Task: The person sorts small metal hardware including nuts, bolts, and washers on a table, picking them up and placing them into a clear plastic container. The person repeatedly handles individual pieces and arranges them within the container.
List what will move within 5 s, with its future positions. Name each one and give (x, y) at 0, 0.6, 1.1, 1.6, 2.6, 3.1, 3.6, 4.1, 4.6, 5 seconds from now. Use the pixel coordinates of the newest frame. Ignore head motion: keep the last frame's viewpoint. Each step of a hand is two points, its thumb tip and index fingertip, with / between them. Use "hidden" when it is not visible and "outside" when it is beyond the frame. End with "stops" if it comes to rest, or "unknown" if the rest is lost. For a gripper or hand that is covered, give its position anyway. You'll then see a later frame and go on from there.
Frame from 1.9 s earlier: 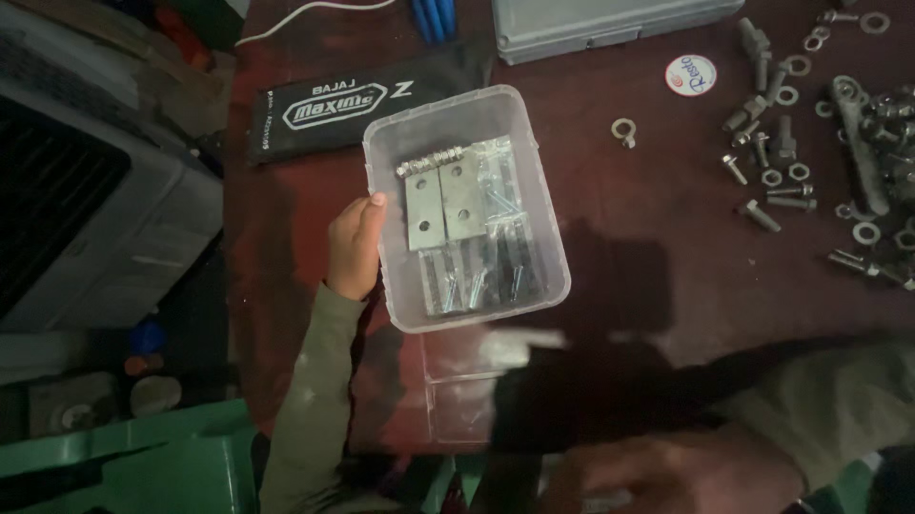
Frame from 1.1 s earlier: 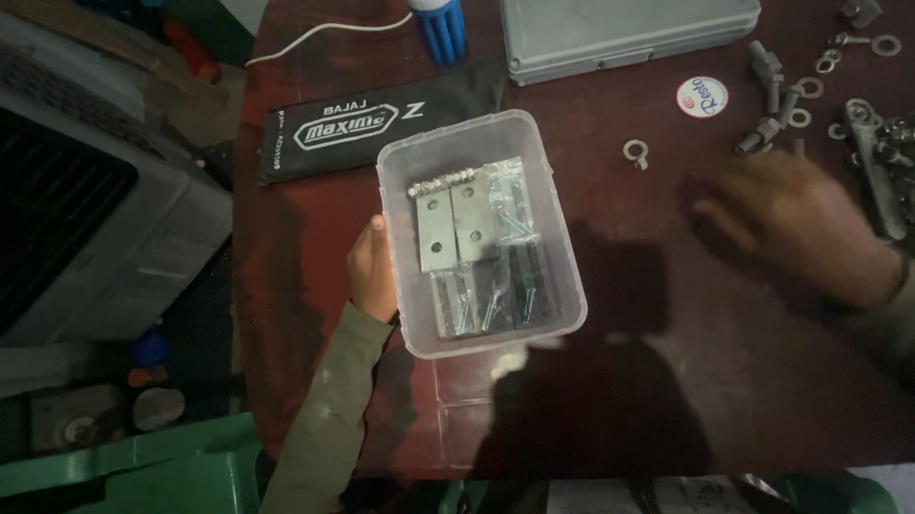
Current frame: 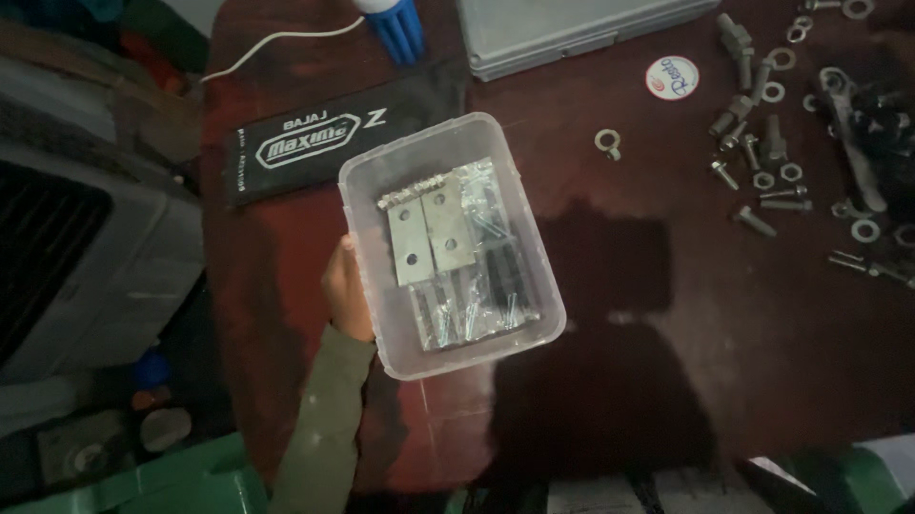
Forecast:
clear plastic container with hardware: (452, 247) (442, 257) (438, 251) (442, 250) (441, 254) (435, 262) (452, 257) (459, 259) stops
long thin metal bolt: hidden hidden outside outside outside (748, 145) (643, 178) (624, 185) stops
left hand: (347, 242)/(373, 235) (340, 249)/(365, 241) (355, 233)/(376, 226) (355, 231)/(375, 223) (359, 238)/(377, 228) (348, 242)/(373, 237) (359, 250)/(377, 238) (369, 255)/(379, 241) stops
right hand: (853, 77)/(848, 70) (845, 226)/(834, 210) outside/(834, 495) outside outside (796, 131)/(771, 128) (659, 161)/(646, 159) (632, 215)/(601, 180) (627, 213)/(605, 180) (629, 200)/(596, 172)

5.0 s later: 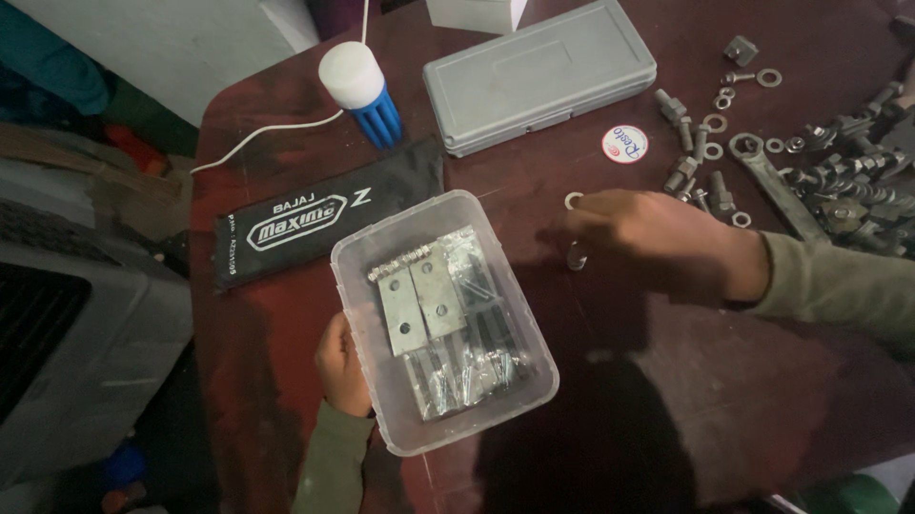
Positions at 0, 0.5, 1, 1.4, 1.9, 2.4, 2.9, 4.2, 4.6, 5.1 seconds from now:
left hand: (357, 323)/(365, 309) (356, 322)/(364, 308) (341, 316)/(364, 313) (426, 303)/(401, 276) (580, 260)/(552, 241) (583, 265)/(565, 250) (583, 265)/(569, 253) (584, 262)/(576, 236) (576, 263)/(573, 239) (509, 192)/(529, 164)
right hand: (591, 255)/(559, 233) (594, 272)/(565, 258) (592, 243)/(574, 210) (601, 266)/(543, 218) (580, 255)/(561, 194) (581, 252)/(565, 190) (584, 254)/(563, 210) (583, 261)/(559, 207) (581, 249)/(559, 198) (587, 257)/(564, 196)

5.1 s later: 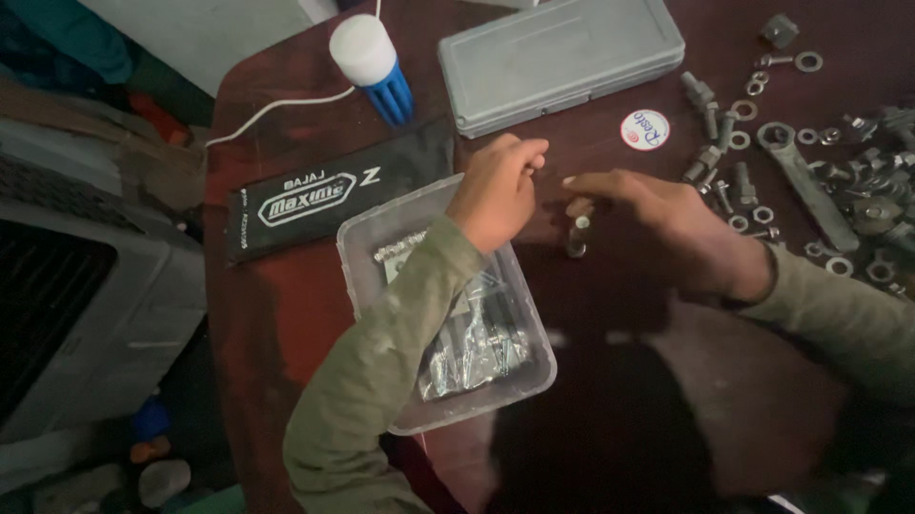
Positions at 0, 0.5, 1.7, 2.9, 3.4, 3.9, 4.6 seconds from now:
long thin metal bolt: (580, 233) (580, 222) (637, 198) (628, 194) (627, 215) (640, 226) (651, 222)
left hand: (520, 175)/(542, 146) (522, 178)/(541, 146) (532, 186)/(542, 157) (623, 205)/(616, 199) (615, 229)/(619, 210) (621, 245)/(630, 218) (633, 224)/(649, 214)
right hand: (596, 248)/(574, 184) (598, 220)/(595, 177) (675, 238)/(672, 192) (659, 202)/(648, 180) (675, 231)/(661, 206) (674, 238)/(661, 183) (680, 229)/(666, 208)

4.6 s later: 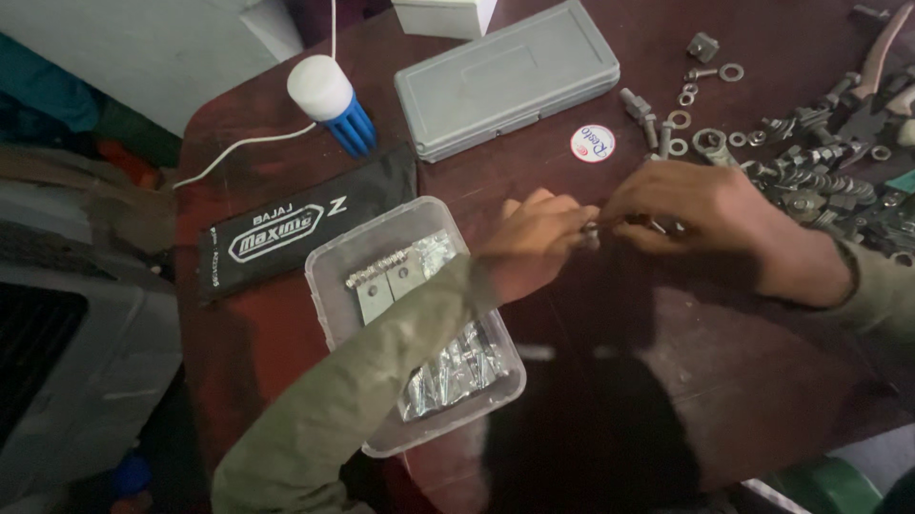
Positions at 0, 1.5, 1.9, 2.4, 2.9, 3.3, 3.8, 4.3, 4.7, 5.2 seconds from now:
long thin metal bolt: (598, 228) (591, 222) (605, 247) (576, 463) (602, 388) (604, 388) (603, 397) (604, 394) (596, 392) (603, 385)
small steel nut: hidden hidden hidden (539, 260) (535, 266) (624, 331) (605, 404) (604, 400) (589, 394) (602, 387)
left hand: (584, 232)/(598, 222) (571, 223)/(578, 204) (593, 218)/(596, 168) (598, 454)/(586, 445) (606, 391)/(602, 379) (603, 391)/(589, 385) (596, 392)/(588, 394) (596, 390)/(585, 393) (602, 385)/(594, 385) (608, 400)/(602, 358)
right hand: (621, 232)/(605, 214) (600, 223)/(583, 192) (699, 198)/(698, 175) (612, 439)/(592, 430) (552, 287)/(528, 267) (645, 351)/(619, 320) (622, 425)/(607, 395) (628, 429)/(609, 397) (624, 427)/(602, 395) (619, 407)/(604, 381)

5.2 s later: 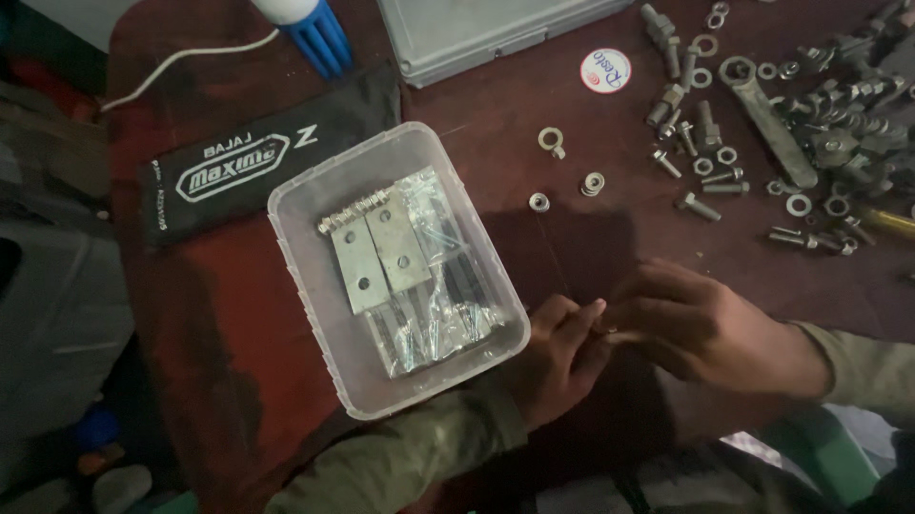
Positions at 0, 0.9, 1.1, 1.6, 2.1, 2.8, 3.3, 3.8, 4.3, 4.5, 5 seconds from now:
long thin metal bolt: (603, 331) (604, 312) (599, 302) (595, 304) (592, 308) (596, 310) (590, 311) (579, 310) (586, 311) (591, 311) (603, 329)
small steel nut: (595, 181) (595, 181) (591, 179) (613, 223) (610, 303) (603, 313) (596, 312) (585, 309) (592, 307) (595, 308) hidden
left hand: (607, 346)/(603, 304) (600, 321)/(597, 309) (597, 315)/(592, 301) (593, 314)/(589, 303) (597, 314)/(590, 300) (592, 319)/(592, 306) (589, 324)/(585, 304) (601, 327)/(570, 277) (591, 323)/(582, 287) (598, 330)/(582, 289) (593, 330)/(597, 312)
right hand: (622, 353)/(608, 327) (618, 211)/(596, 182) (604, 198)/(581, 166) (640, 249)/(608, 212) (638, 325)/(602, 305) (615, 335)/(588, 313) (608, 337)/(573, 284) (611, 329)/(591, 309) (622, 328)/(602, 308) (629, 329)/(610, 314) (615, 208)/(592, 173)

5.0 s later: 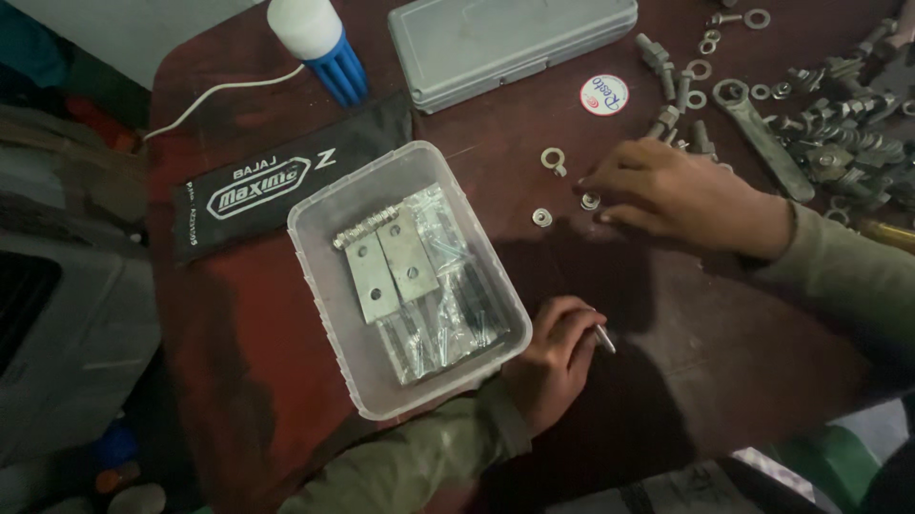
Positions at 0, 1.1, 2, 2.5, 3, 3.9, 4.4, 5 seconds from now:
long thin metal bolt: (603, 337) (603, 331) (607, 328) (610, 341) (614, 354) (595, 328) (589, 329) (582, 332)
small steel nut: (590, 200) (610, 323) hidden hidden hidden hidden hidden hidden
small steel nut: (588, 204) (588, 204) (588, 204) (588, 204) (588, 204) (583, 198) (582, 292) (591, 333)
left hand: (593, 338)/(597, 320) (596, 333)/(604, 302) (597, 341)/(592, 296) (608, 354)/(593, 336) (611, 358)/(600, 334) (595, 333)/(588, 319) (588, 335)/(581, 325) (580, 340)/(573, 324)
right hand: (613, 220)/(590, 185) (617, 351)/(603, 317) (613, 337)/(595, 316) (618, 332)/(594, 311) (616, 343)/(610, 322) (615, 250)/(588, 215) (607, 306)/(589, 282) (603, 347)/(600, 316)

